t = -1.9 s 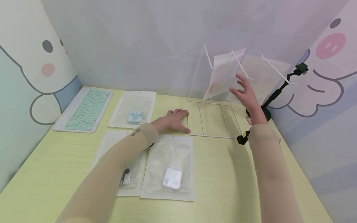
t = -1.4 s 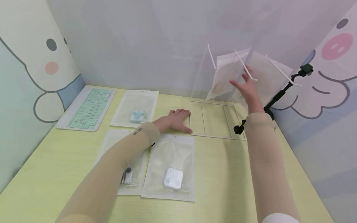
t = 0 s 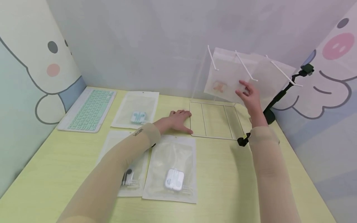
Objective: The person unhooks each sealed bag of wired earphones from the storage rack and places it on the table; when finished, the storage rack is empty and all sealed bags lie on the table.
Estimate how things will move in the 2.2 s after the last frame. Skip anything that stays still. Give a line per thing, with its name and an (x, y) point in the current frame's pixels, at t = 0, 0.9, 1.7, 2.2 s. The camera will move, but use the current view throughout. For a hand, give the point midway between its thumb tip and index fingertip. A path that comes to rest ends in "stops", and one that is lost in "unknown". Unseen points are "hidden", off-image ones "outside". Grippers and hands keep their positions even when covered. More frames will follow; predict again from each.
sealed bag with pink earphones: (230, 76) (240, 79) (249, 82) (254, 87)
right hand: (240, 85) (253, 87) (268, 87) (276, 92)

